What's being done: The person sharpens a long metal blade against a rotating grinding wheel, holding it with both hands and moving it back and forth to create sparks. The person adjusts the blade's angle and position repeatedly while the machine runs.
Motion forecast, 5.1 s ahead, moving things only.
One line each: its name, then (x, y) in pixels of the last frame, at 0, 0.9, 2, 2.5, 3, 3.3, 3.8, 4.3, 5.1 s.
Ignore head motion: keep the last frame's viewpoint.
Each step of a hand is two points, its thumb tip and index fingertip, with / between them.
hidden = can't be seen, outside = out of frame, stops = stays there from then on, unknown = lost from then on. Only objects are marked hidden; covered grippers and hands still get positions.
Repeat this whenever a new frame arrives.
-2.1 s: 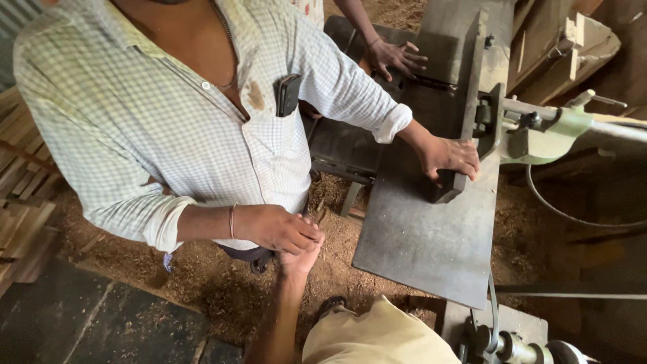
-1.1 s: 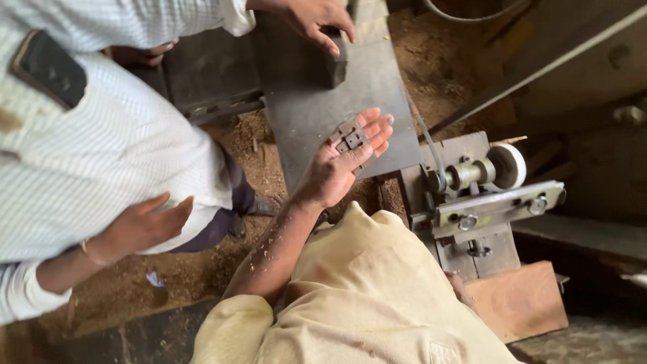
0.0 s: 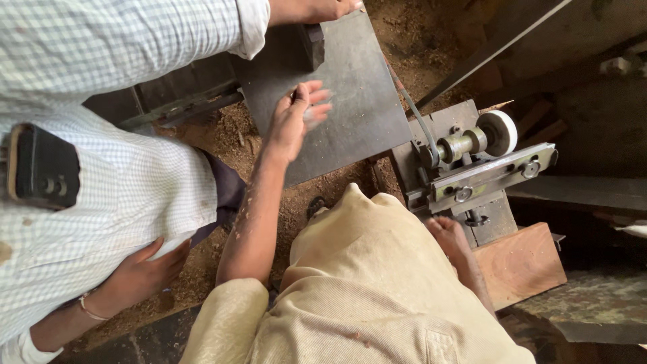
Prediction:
small slotted metal blade: (295, 96) (391, 157) (405, 175) (396, 162) (372, 167) (361, 172) (356, 197) (336, 188) (416, 180)
long metal sliding blade holder with clamp knobs: (492, 177) (492, 177) (492, 177) (478, 165) (485, 158) (480, 154) (450, 181) (434, 180) (430, 187)
left hand: (304, 89)/(318, 91) (374, 161)/(374, 149) (394, 177)/(392, 166) (376, 158)/(379, 156) (302, 138)/(303, 137) (305, 136)/(300, 140) (333, 192)/(336, 191) (326, 194)/(324, 188) (403, 180)/(404, 176)
right hand: (428, 219)/(425, 222) (410, 161)/(413, 158) (409, 181)/(413, 173) (450, 171)/(457, 177) (461, 165)/(463, 169) (451, 169)/(453, 172) (419, 192)/(412, 201) (399, 198)/(396, 206) (473, 172)/(458, 178)

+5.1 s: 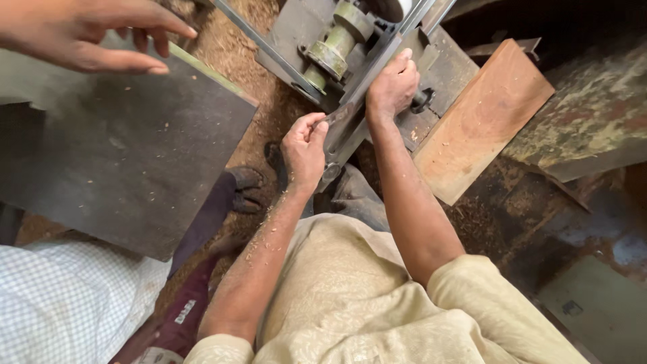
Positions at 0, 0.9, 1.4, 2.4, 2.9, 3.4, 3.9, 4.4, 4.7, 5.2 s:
small slotted metal blade: (339, 115) (341, 101) (339, 101) (334, 106) stops
right hand: (405, 55)/(391, 68) (406, 114)/(414, 104) (349, 107)/(355, 112) (403, 72)/(401, 71) (342, 113)/(348, 115) (358, 86)/(357, 80) (358, 82)/(349, 83) (363, 64)/(351, 73) (401, 102)/(405, 109) (352, 81)/(345, 83)

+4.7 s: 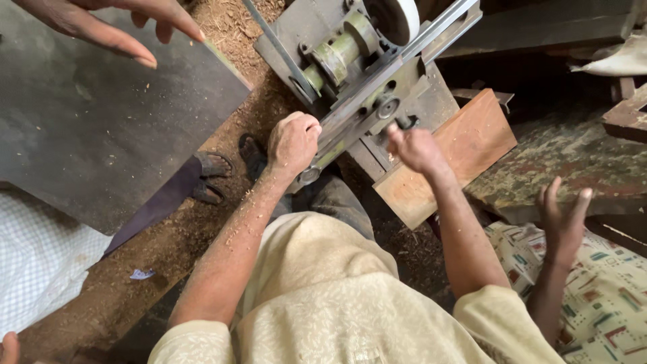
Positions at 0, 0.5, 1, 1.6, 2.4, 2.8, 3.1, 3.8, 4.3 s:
long metal sliding blade holder with clamp knobs: (352, 119) (352, 119) (352, 119) (351, 119) (344, 120) (341, 120) (342, 110) (348, 116) (351, 115)
left hand: (318, 124)/(317, 126) (317, 127)/(317, 127) (318, 127)/(316, 127) (317, 126)/(315, 127) (309, 125)/(308, 122) (292, 113)/(290, 109) (273, 80)/(262, 73) (277, 70)/(267, 71) (317, 111)/(317, 107)
right hand: (394, 123)/(396, 130) (353, 92)/(346, 92) (370, 80)/(365, 76) (367, 115)/(382, 90) (371, 95)/(387, 87) (351, 101)/(368, 97) (360, 76)/(369, 89) (388, 64)/(385, 81) (388, 60)/(386, 78)

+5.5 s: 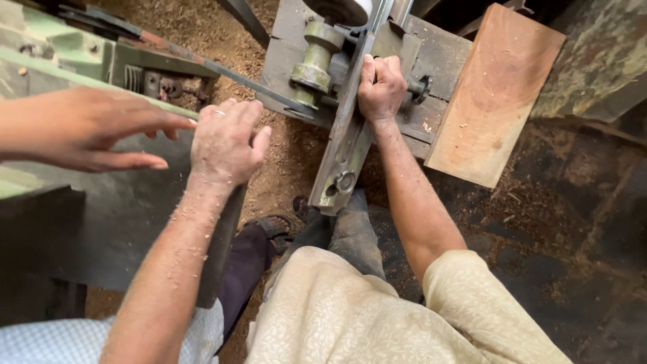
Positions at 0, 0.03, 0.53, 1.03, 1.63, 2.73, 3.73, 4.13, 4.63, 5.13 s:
long metal sliding blade holder with clamp knobs: (356, 121) (355, 121) (351, 118) (351, 127) (348, 122) (361, 110) (378, 57) (395, 32) (392, 59) (392, 59)
black adjustment handwheel: (421, 89) (421, 89) (421, 89) (421, 89) (421, 89) (421, 89) (421, 89) (421, 89) (410, 125) (415, 120)
left hand: (266, 131)/(256, 110) (265, 131)/(256, 109) (261, 129)/(249, 108) (262, 124)/(243, 105) (259, 127)/(244, 99) (262, 127)/(252, 100) (245, 152)/(240, 125) (245, 153)/(241, 126) (248, 156)/(240, 130) (250, 154)/(243, 131)
right hand: (368, 57)/(370, 71) (369, 55)/(369, 70) (387, 35)/(389, 48) (348, 224)/(351, 243) (348, 144)/(349, 149) (340, 159)/(338, 165) (359, 108)/(358, 122) (375, 75)/(374, 94) (416, 95)/(408, 107) (420, 119)/(423, 108)

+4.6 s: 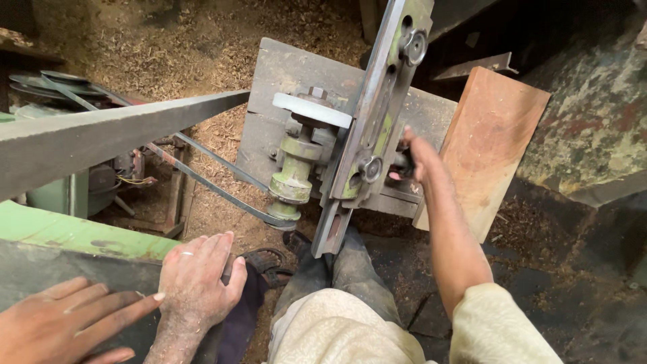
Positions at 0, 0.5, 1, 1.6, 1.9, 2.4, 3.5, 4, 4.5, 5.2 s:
long metal sliding blade holder with clamp knobs: (384, 99) (384, 99) (384, 99) (385, 98) (370, 128) (360, 151) (381, 91) (377, 96) (371, 118) (345, 192)
right hand: (410, 127)/(402, 140) (416, 159)/(418, 144) (412, 137)/(403, 142) (373, 147)/(369, 155) (359, 184)/(354, 190) (416, 128)/(406, 140) (363, 139)/(365, 133) (359, 145)/(361, 151) (347, 174)/(351, 180) (328, 244)/(332, 249)

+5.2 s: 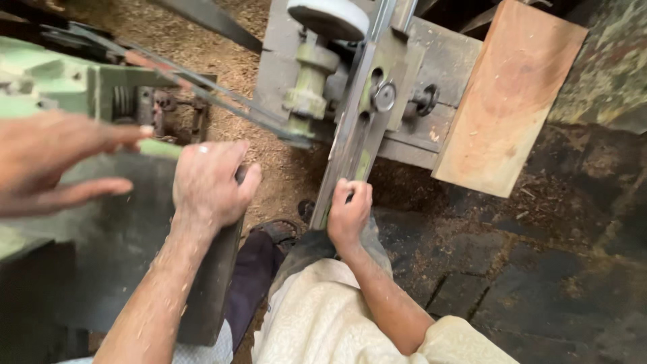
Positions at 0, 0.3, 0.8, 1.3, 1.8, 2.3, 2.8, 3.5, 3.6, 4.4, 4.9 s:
small slotted metal blade: (339, 136) (339, 136) (336, 135) (338, 124) (334, 120) (333, 116) (329, 113) (342, 99) (342, 99) (342, 99) hidden
long metal sliding blade holder with clamp knobs: (359, 131) (360, 133) (362, 135) (363, 126) (361, 124) (361, 125) (356, 126) (356, 119) (358, 118) (381, 47) (390, 18)
left hand: (257, 165)/(247, 150) (300, 193)/(299, 183) (327, 157)/(327, 152) (332, 152)/(331, 151) (332, 151)/(330, 151) (331, 152)/(330, 152) (325, 151)/(325, 149) (238, 146)/(231, 117) (238, 146)/(230, 116) (243, 134)/(232, 106) (240, 134)/(232, 109)
right hand: (341, 183)/(345, 192) (343, 181)/(344, 192) (331, 199)/(340, 203) (337, 213)/(340, 209) (335, 212)/(335, 206) (334, 208)/(337, 203) (327, 208)/(337, 202) (324, 177)/(330, 187) (330, 174)/(333, 182) (358, 99)/(357, 114) (368, 69)/(366, 88)

